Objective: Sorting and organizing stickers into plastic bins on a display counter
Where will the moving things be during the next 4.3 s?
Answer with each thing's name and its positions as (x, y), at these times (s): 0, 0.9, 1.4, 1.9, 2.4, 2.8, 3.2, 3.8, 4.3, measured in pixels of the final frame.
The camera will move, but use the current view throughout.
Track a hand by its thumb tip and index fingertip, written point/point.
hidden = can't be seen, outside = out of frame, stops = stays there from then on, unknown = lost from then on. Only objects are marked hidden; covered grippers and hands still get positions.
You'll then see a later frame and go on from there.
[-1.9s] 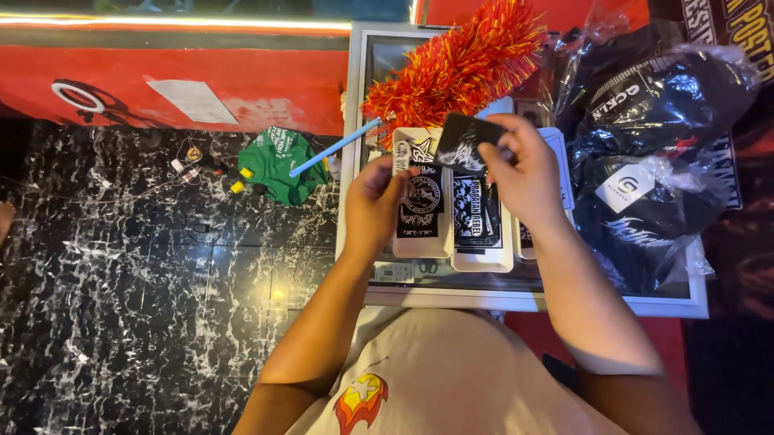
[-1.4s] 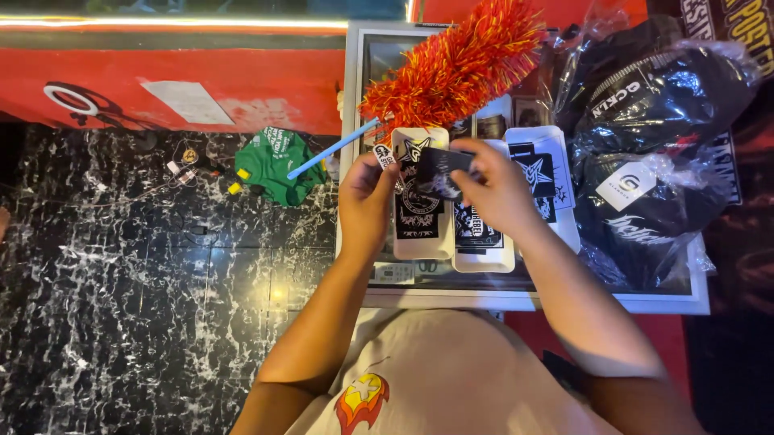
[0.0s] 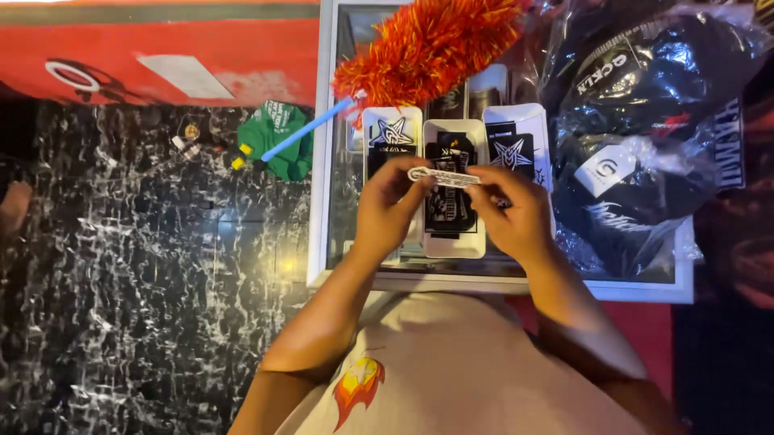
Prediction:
narrow white die-cut lettering sticker: (443, 178) (426, 181) (395, 139) stops
black sticker with white star: (510, 155) (510, 155) (510, 155) (518, 156) (527, 157) (534, 158) (506, 159) (500, 182) (460, 172)
black square sticker with white spiky logo: hidden hidden hidden hidden hidden hidden (465, 173) (455, 159) (426, 167)
left hand: (427, 183)/(425, 168) (418, 180)/(419, 155) (413, 194)/(415, 174) (408, 207)/(410, 179) (473, 213)/(479, 182) (476, 187)/(468, 167) (492, 175)/(494, 167) (452, 167)/(448, 158) (438, 178)/(434, 169)
right hand: (472, 188)/(469, 174) (448, 188)/(444, 182) (414, 145)/(409, 137) (443, 129)/(439, 110) (515, 169)/(500, 140) (551, 156)/(545, 142) (507, 181)/(526, 138) (507, 178)/(509, 193) (468, 171)/(472, 159)

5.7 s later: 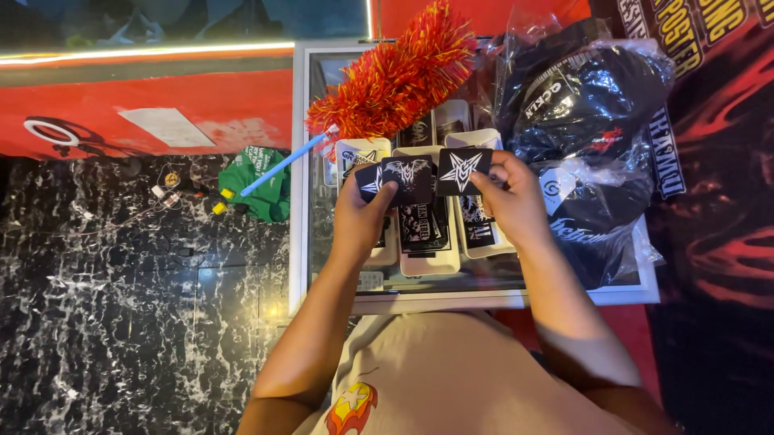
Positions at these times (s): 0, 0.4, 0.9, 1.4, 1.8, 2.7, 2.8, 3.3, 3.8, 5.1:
black sticker with white star: (463, 170) (477, 175) (441, 192) (422, 220) (422, 220) (422, 220) (422, 220) hidden hidden hidden
black sticker with white star: (371, 182) (360, 187) (317, 187) (370, 196) (379, 188) (397, 191) (407, 203) (422, 214) stops
black square sticker with white spiky logo: (408, 179) (398, 176) (353, 165) (413, 190) (454, 178) (485, 188) (484, 189) (467, 195) (437, 203) (441, 193)
left hand: (394, 183)/(383, 174) (385, 183)/(377, 174) (339, 177)/(326, 172) (400, 200)/(385, 188) (388, 192)/(380, 176) (391, 201)/(385, 175) (407, 208)/(403, 186) (420, 212)/(415, 190) (412, 210)/(418, 197) (409, 196)/(403, 182)
right hand: (474, 177)/(479, 160) (475, 180)/(475, 179) (466, 190)/(462, 155) (440, 198)/(444, 163) (472, 182)/(481, 164) (501, 187)/(507, 167) (499, 189)/(506, 169) (482, 193)/(485, 177) (455, 199)/(455, 178) (466, 197)/(471, 196)

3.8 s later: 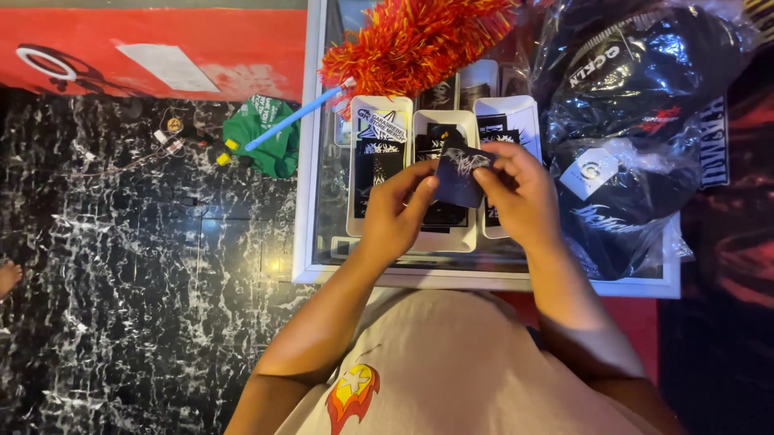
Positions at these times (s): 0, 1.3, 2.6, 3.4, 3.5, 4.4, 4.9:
black square sticker with white spiky logo: (462, 175) (469, 167) (445, 189) stops
bunch of black stickers with dense white pattern: hidden hidden (540, 154) (464, 173) (470, 170) (471, 171) (375, 166)
left hand: (434, 181)/(442, 167) (434, 166)/(429, 150) (464, 178)/(467, 162) (423, 182)/(428, 164) (421, 180)/(424, 166) (425, 160)/(424, 147) (369, 160)/(362, 146)
right hand: (481, 172)/(484, 148) (495, 172)/(502, 171) (537, 144)/(528, 124) (514, 163)/(517, 149) (527, 160)/(537, 137) (525, 165)/(536, 129) (433, 155)/(433, 126)

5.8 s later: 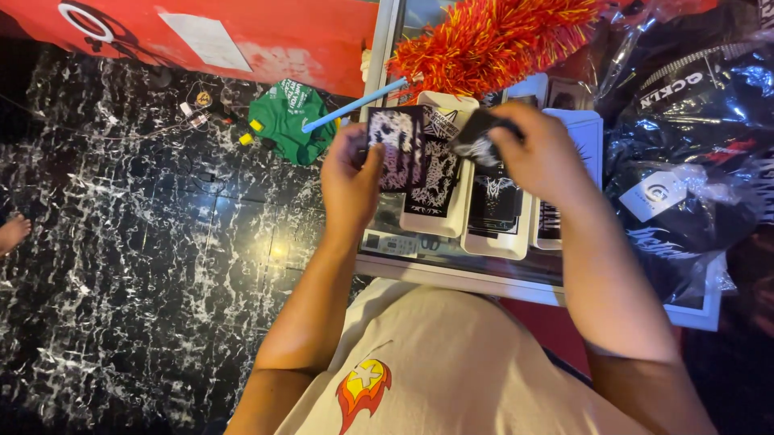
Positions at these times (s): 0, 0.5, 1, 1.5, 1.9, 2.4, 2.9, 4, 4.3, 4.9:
black square sticker with white spiky logo: (483, 140) (503, 184) (500, 192) (504, 205) hidden hidden hidden hidden hidden hidden
bunch of black stickers with dense white pattern: (395, 149) (454, 170) stops
bunch of long black Extreme Metal stickers: (567, 181) (567, 181) (567, 181) (567, 181) (567, 181) (567, 181) (567, 181) (557, 184) (578, 181) (615, 149)
left hand: (384, 147)/(376, 129) (435, 167)/(436, 121) (438, 180)/(428, 155) (489, 191)/(494, 168) (500, 223)/(515, 195) (500, 222)/(517, 198) (500, 221)/(518, 196) (506, 221)/(537, 179) (513, 217)/(534, 167) (570, 162)/(567, 159)
right hand: (491, 135)/(489, 116) (511, 174)/(502, 158) (505, 178)/(500, 165) (572, 202)/(570, 182) (538, 194)/(556, 179) (540, 187)/(556, 167) (542, 177)/(556, 160) (543, 172)/(541, 126) (561, 157)/(557, 127) (560, 155)/(576, 152)

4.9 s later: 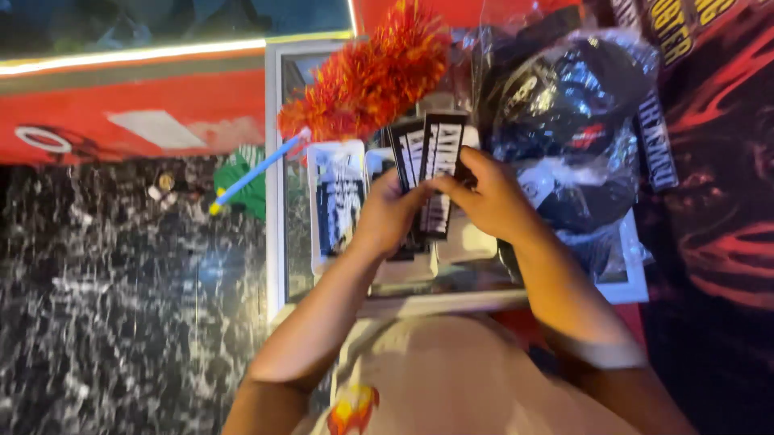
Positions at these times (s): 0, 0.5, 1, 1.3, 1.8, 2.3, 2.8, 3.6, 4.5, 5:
bunch of long black Extreme Metal stickers: (432, 173) (413, 188) (418, 209) (419, 200) (417, 195) (434, 205) (436, 188) (432, 199) (426, 196) (433, 197)
left hand: (438, 181)/(437, 178) (405, 194)/(403, 182) (383, 214)/(407, 212) (392, 202)/(397, 190) (391, 205)/(394, 187) (390, 207)/(406, 181) (403, 194)/(408, 192) (420, 202)/(418, 184) (416, 194)/(412, 188) (426, 200)/(432, 191)
right hand: (428, 177)/(445, 170) (428, 189)/(433, 186) (447, 207)/(439, 219) (443, 195)/(448, 181) (449, 195)/(460, 168) (470, 187)/(451, 184) (460, 182)/(466, 167) (437, 192)/(441, 183) stops

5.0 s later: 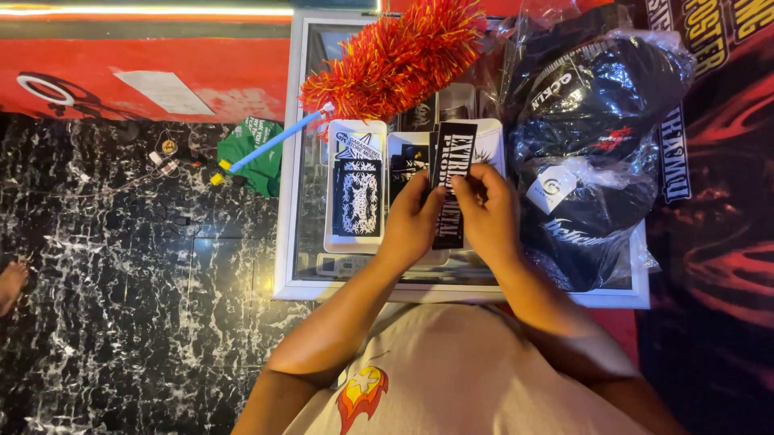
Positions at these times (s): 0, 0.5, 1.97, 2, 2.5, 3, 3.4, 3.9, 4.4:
bunch of long black Extreme Metal stickers: (451, 184) (419, 169) (447, 177) (444, 177) (450, 186) (461, 166) (453, 174) (443, 173) (435, 167)
left hand: (444, 186)/(451, 179) (418, 165)/(439, 143) (423, 186)/(424, 168) (422, 186)/(421, 169) (426, 184)/(435, 180) (415, 179)/(417, 161) (438, 191)/(437, 169) (426, 193)/(427, 175) (395, 176)/(396, 167)
right hand: (452, 179)/(458, 176) (431, 213)/(425, 175) (451, 193)/(459, 178) (450, 194)/(457, 175) (488, 179)/(495, 180) (488, 182)/(499, 166) (455, 189)/(467, 175) (455, 188)/(462, 185) (467, 180)/(472, 172)

